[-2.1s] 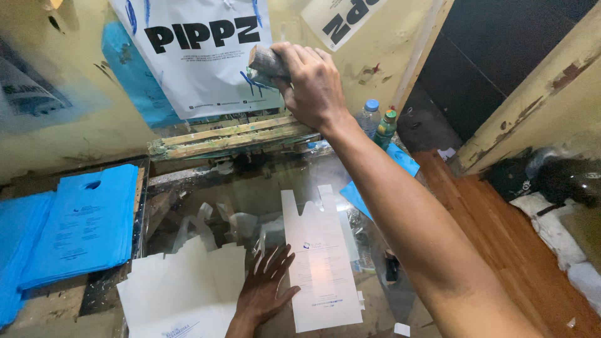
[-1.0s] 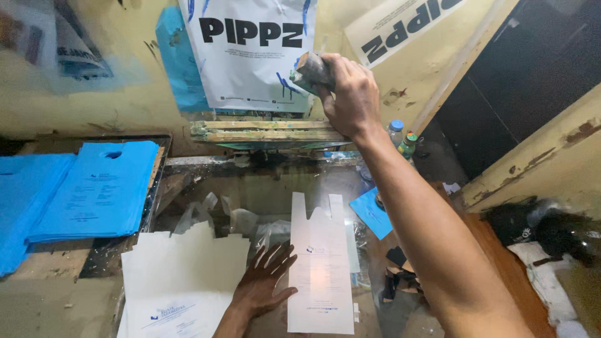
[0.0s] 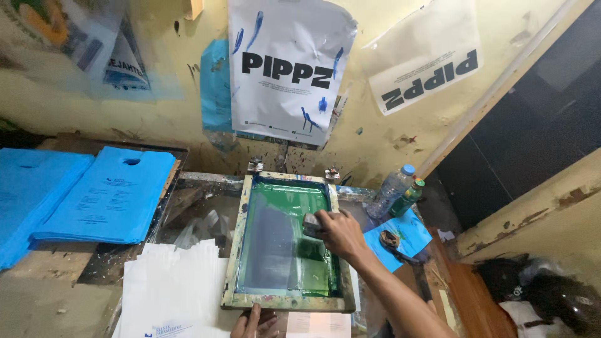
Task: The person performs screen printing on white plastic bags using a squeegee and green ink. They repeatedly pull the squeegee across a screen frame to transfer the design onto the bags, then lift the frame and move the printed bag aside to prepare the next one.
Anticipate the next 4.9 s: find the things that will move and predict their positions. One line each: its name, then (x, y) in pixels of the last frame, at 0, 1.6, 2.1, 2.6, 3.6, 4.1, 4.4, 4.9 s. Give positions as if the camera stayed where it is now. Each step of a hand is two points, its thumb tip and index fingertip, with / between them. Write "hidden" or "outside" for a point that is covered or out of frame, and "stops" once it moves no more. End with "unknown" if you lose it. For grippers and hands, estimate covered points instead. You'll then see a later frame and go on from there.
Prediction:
wooden-handled squeegee: (316, 225) (339, 102) (290, 88) (344, 109) (337, 111) (341, 106) stops
wooden screen printing frame: (289, 240) (316, 159) (272, 152) (308, 164) (294, 164) (298, 157) stops
white plastic bag: (317, 324) (382, 252) hidden hidden hidden hidden hidden hidden
white plastic bag: (174, 299) (174, 299) (174, 299) (174, 299) (319, 292) (318, 300) (319, 298) (320, 296)
left hand: (258, 309)/(266, 314) (320, 231)/(319, 209) (292, 92)/(275, 98) unknown
right hand: (319, 239)/(319, 221) (348, 112)/(346, 101) (343, 94)/(341, 88) (346, 129)/(351, 105) (342, 131)/(347, 110) (344, 123)/(350, 103) (341, 124)/(350, 100) (343, 123)/(353, 104)

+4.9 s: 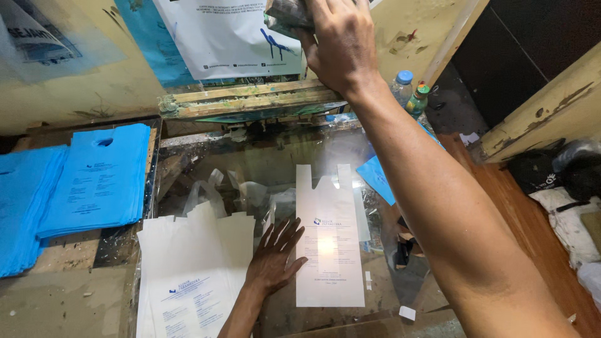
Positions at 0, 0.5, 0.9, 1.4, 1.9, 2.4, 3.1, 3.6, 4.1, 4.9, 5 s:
wooden-handled squeegee: (291, 13) (287, 11) (293, 133) (296, 156) (314, 207) (312, 199) (306, 107) (287, 19) (293, 31) (290, 15) (285, 30)
wooden screen printing frame: (255, 101) (254, 100) (250, 159) (280, 189) (280, 189) (283, 189) (260, 150) (252, 113) (277, 114) (257, 105) (254, 115)
white plastic bag: (328, 239) (326, 237) (295, 273) (295, 273) (295, 273) (295, 273) (295, 273) (333, 259) outside stops
left hand: (306, 264)/(303, 232) (302, 260)/(299, 227) (223, 222)/(244, 213) unknown
right hand: (302, 39)/(306, 7) (303, 38)/(303, 7) (305, 136)/(308, 115) (312, 170)/(297, 156) (327, 218)/(319, 199) (316, 210)/(314, 192) (315, 129)/(315, 107) (303, 44)/(294, 7) (311, 48)/(306, 22) (308, 51)/(302, 15) (304, 51)/(294, 18)

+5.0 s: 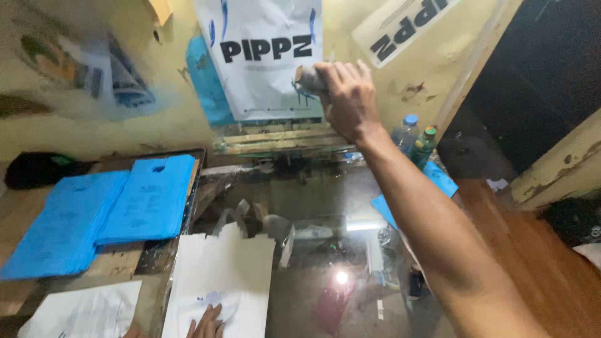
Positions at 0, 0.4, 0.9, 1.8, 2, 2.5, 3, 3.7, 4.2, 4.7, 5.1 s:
wooden-handled squeegee: (312, 81) (308, 74) (310, 73) (311, 71) (311, 72) (332, 177) (327, 227) (326, 210) (323, 82) (317, 72) (328, 69)
wooden screen printing frame: (285, 143) (280, 138) (282, 137) (283, 135) (285, 135) (297, 207) (303, 211) (301, 211) (285, 137) (289, 131) (306, 129)
white plastic bag: (224, 289) (331, 259) (343, 265) (339, 256) (328, 270) (328, 270) (328, 270) (328, 270) (328, 270) (248, 281) outside
left hand: (230, 321)/(230, 326) (353, 300)/(347, 282) (323, 274)/(323, 249) (321, 272)/(320, 245) (313, 258)/(310, 231) (275, 266)/(286, 269) (284, 281)/(291, 285) (278, 280)/(285, 288) (330, 229)/(320, 206) (201, 289)/(202, 285) outside/(166, 321)
right hand: (326, 96)/(319, 72) (321, 93)/(316, 70) (320, 90)/(317, 67) (322, 88)/(318, 65) (320, 90)/(317, 65) (342, 192)/(340, 174) (332, 234)/(331, 221) (338, 219)/(330, 206) (331, 102)/(331, 75) (332, 89)/(329, 62) (342, 86)/(338, 62)

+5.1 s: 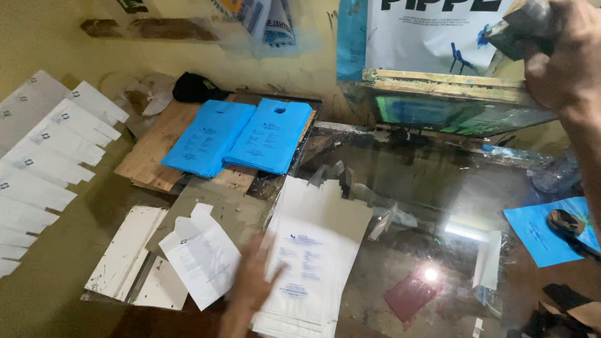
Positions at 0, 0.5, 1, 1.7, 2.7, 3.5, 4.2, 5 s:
wooden-handled squeegee: (521, 28) (526, 25) (525, 16) (526, 15) (524, 15) (448, 180) (429, 233) (524, 34)
wooden screen printing frame: (455, 101) (446, 99) (442, 88) (443, 87) (443, 89) (414, 191) (409, 190) (440, 100)
white plastic bag: (310, 255) (334, 247) (452, 255) (453, 254) (447, 253) (428, 291) stops
left hand: (273, 266)/(264, 240) (341, 269)/(348, 247) (453, 296)/(455, 265) (407, 268)/(416, 238) (409, 260)/(417, 227) (373, 249)/(381, 252) (371, 251)/(373, 260) (432, 220)/(433, 196)
right hand: (533, 53)/(544, 20) (538, 58)/(551, 14) (525, 50)/(543, 10) (527, 50)/(545, 7) (519, 47)/(542, 10) (458, 197)/(456, 179) (442, 243)/(436, 228) (523, 58)/(543, 27)

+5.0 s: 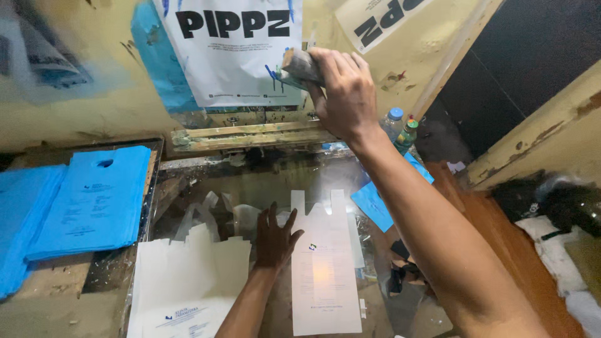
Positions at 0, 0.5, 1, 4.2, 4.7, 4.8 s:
wooden-handled squeegee: (301, 69) (297, 60) (305, 59) (301, 75) (302, 172) (299, 177)
wooden screen printing frame: (258, 137) (265, 129) (282, 128) (263, 138) (275, 215) (276, 215)
white plastic bag: (324, 266) (215, 299) outside hidden hidden hidden
white plastic bag: (188, 291) (191, 310) (194, 330) (319, 276) stops
left hand: (304, 233)/(297, 211) (154, 297)/(155, 289) outside/(196, 322) (277, 238)/(275, 215) (263, 282)/(274, 275) unknown
right hand: (309, 87)/(311, 62) (318, 79)/(308, 48) (308, 49)/(319, 53) (315, 96)/(322, 75) (317, 185)/(311, 165) (310, 188)/(303, 170)

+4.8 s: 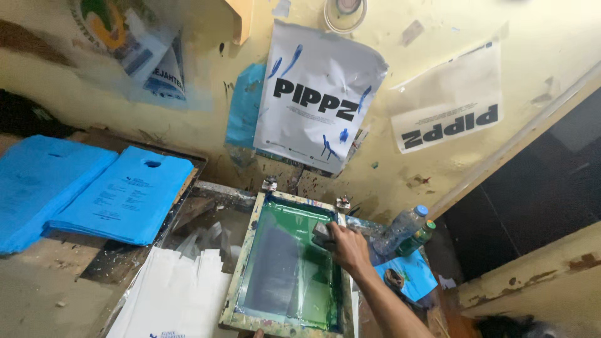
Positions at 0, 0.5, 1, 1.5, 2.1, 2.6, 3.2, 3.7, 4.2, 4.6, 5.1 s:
wooden-handled squeegee: (325, 237) (316, 296) (322, 274) (317, 280) (378, 149) (369, 140) (370, 148) (367, 148) (371, 147) (374, 146) (370, 149)
wooden screen printing frame: (292, 264) (291, 264) (295, 262) (295, 262) (328, 186) (328, 182) (330, 192) (318, 187) (323, 185) (326, 183) (319, 184)
white plastic bag: outside outside outside outside outside (221, 317) outside hidden hidden hidden hidden
white plastic bag: (177, 300) (177, 300) (177, 300) (177, 300) (177, 300) (179, 318) outside (281, 312) (324, 332) stops
right hand: (332, 250)/(330, 232) (329, 310)/(324, 288) (330, 288)/(330, 273) (324, 293)/(320, 279) (376, 167)/(388, 147) (380, 166)/(383, 137) (377, 169)/(386, 144) (374, 172)/(380, 144) (379, 174)/(382, 144) (377, 169)/(384, 145) (372, 165)/(385, 152)

